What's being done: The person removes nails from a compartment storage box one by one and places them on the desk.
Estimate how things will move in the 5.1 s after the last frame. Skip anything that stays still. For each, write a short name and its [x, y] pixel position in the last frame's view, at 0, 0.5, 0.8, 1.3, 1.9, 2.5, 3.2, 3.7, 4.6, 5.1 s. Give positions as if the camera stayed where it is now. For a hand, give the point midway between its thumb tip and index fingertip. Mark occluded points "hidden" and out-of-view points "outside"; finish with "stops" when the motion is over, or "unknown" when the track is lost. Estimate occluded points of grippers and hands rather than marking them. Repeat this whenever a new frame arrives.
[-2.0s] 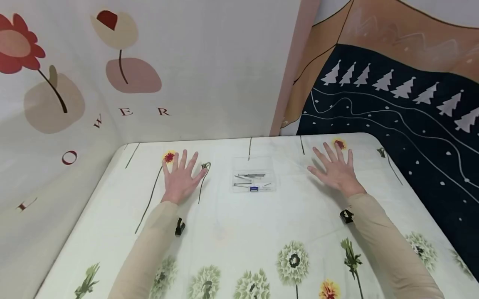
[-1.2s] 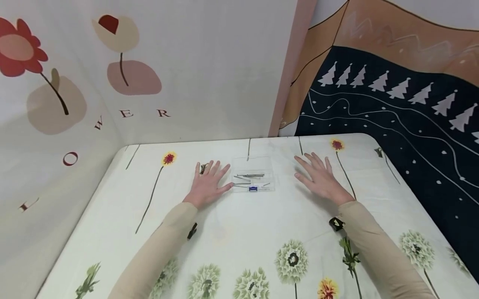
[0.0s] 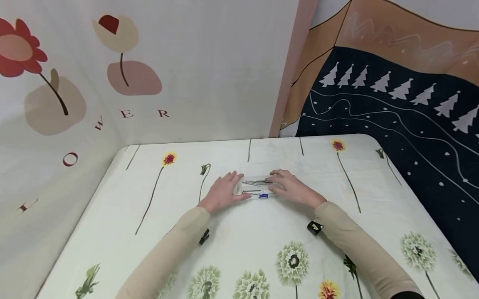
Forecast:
gray metal nail: hidden hidden hidden [260, 185] [265, 183] [269, 179] [277, 172] [286, 169] [298, 163] [300, 164]
right hand: [261, 184] [261, 187] [261, 188] [261, 187] [264, 186] [267, 179] [276, 172] [285, 169] [297, 162] [300, 161]

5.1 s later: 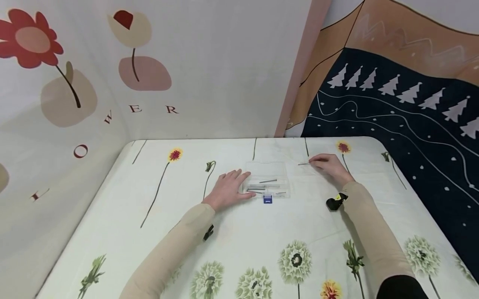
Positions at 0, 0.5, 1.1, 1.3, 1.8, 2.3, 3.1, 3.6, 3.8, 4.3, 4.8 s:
right hand: [305, 161] [305, 158] [295, 161] [289, 162] [278, 168] [271, 174] [267, 184] stops

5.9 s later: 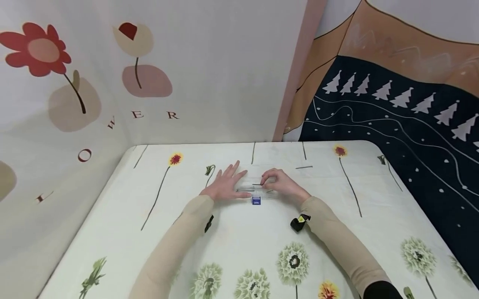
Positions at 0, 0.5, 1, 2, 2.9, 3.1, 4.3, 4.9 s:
gray metal nail: [260, 184] [271, 177] [286, 181] [304, 179] [310, 168] [309, 168] hidden [310, 172]
right hand: [256, 185] [266, 179] [281, 182] [300, 177] [309, 166] [308, 166] [285, 169] [263, 181]

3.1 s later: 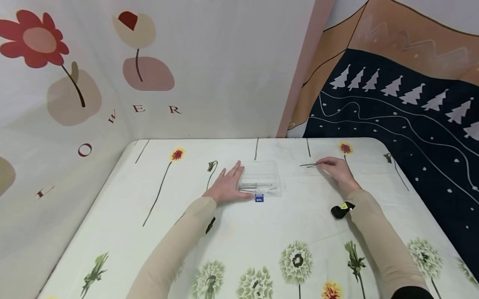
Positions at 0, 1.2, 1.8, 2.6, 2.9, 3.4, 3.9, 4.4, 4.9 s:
gray metal nail: hidden hidden hidden hidden [261, 183] [263, 182] [267, 178] [271, 177] [279, 176]
right hand: [312, 164] [289, 166] [266, 179] [257, 185] [258, 186] [258, 182] [259, 179] [262, 179] [271, 178]

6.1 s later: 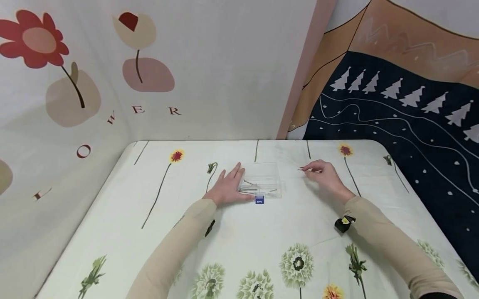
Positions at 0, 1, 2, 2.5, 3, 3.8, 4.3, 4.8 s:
gray metal nail: [306, 171] [320, 166] [318, 171] stops
right hand: [299, 170] [312, 164] [292, 167] [276, 167] [260, 173] [248, 187] stops

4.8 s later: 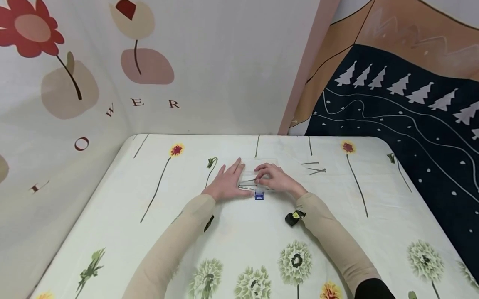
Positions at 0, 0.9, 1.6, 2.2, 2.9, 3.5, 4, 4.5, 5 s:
gray metal nail: [253, 180] [262, 175] [281, 173] [297, 174] [310, 169] [308, 166] [304, 167] stops
right hand: [250, 182] [255, 172] [271, 167] [287, 168] [303, 165] [301, 161] [297, 166] [303, 160] [297, 159]

